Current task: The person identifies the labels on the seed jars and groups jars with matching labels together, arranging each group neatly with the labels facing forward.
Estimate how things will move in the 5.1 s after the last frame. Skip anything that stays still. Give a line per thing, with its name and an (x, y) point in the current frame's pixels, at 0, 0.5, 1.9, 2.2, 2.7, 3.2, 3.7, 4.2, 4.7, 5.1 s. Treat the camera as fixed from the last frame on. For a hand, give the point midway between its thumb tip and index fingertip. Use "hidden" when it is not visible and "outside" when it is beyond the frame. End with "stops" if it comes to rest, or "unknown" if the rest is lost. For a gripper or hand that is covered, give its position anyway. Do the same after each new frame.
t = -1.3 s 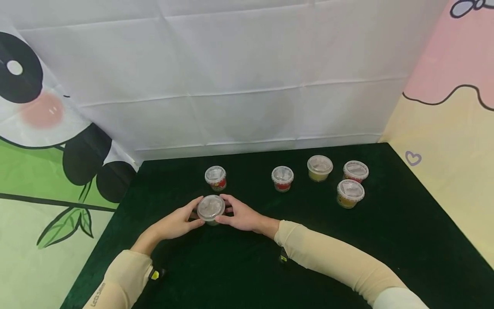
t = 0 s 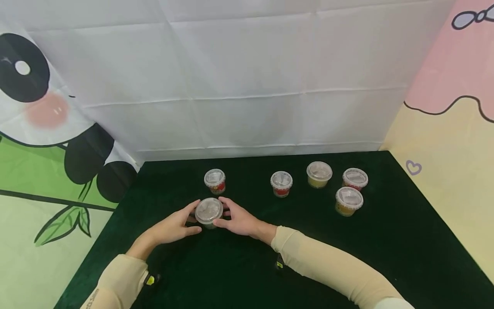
seed jar with red label: (282, 184) (282, 184) (281, 184) (282, 183) (281, 184) (281, 184) (280, 182) (278, 182) (274, 182) (269, 182)
left hand: (195, 213) (213, 204) (267, 182) (267, 181) (268, 181) (268, 181) (266, 180) (267, 181) (261, 181) (257, 181)
right hand: (210, 208) (230, 193) (282, 179) (281, 180) (280, 181) (279, 181) (279, 180) (276, 179) (272, 179) (268, 178)

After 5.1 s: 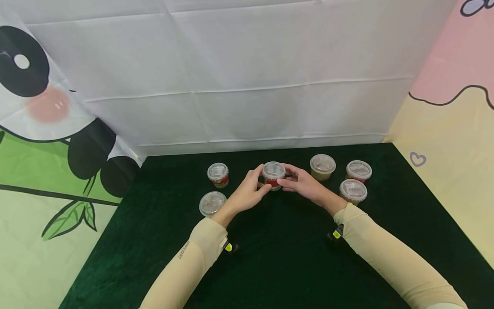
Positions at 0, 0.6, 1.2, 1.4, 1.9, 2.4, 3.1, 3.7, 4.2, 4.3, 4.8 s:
seed jar with red label: (273, 175) (271, 175) (266, 171) stops
left hand: (261, 174) (258, 173) (250, 167) stops

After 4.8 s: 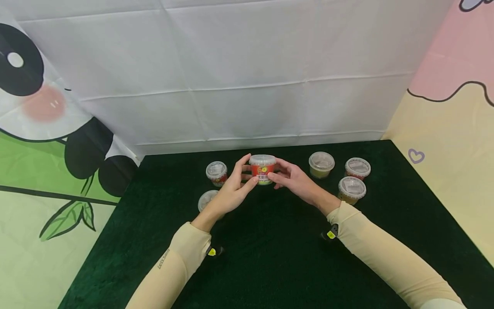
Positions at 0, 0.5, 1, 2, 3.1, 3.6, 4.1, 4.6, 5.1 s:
seed jar with red label: (262, 169) (263, 169) (261, 169) (260, 169) (254, 166) (253, 168) (252, 169) (250, 170) (246, 167)
left hand: (248, 165) (247, 165) (245, 165) (244, 165) (237, 161) (237, 163) (236, 164) (235, 164) (233, 159)
right hand: (263, 166) (266, 163) (265, 163) (264, 162) (258, 159) (257, 161) (256, 161) (253, 162) (250, 160)

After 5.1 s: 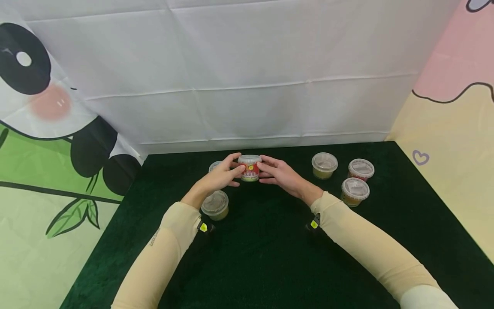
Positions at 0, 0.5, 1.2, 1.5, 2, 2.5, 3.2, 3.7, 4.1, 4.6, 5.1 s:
left hand: (236, 159) (235, 158) (235, 163) (234, 164) (234, 166) (233, 166) (233, 166) (233, 166) (236, 167) (284, 183) (326, 200)
right hand: (253, 160) (248, 159) (246, 162) (246, 164) (245, 165) (245, 165) (244, 166) (245, 166) (256, 164) (306, 170) (351, 182)

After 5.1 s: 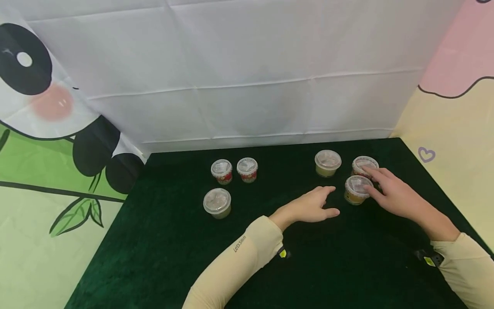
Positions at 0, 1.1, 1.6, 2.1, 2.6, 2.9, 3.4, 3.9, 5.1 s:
seed jar with yellow label: (357, 190) (359, 190) (356, 190) (350, 187) (337, 181) (325, 175) (299, 169) (280, 172) (275, 174)
left hand: (329, 198) (344, 198) (342, 198) (337, 194) (320, 186) (308, 179) (284, 174) (266, 174) (262, 176)
right hand: (354, 180) (362, 186) (359, 185) (352, 184) (339, 175) (328, 168) (302, 160) (284, 164) (279, 167)

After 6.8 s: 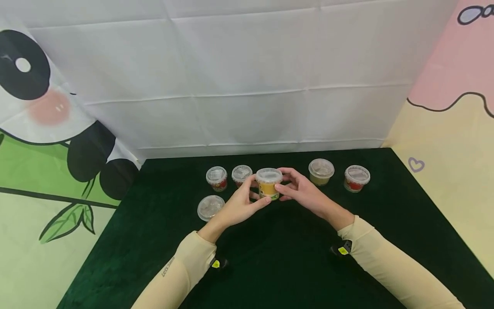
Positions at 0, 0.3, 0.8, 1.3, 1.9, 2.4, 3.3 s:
left hand: (260, 186) (261, 187) (259, 186) (261, 185) (258, 182) (257, 182) (250, 178)

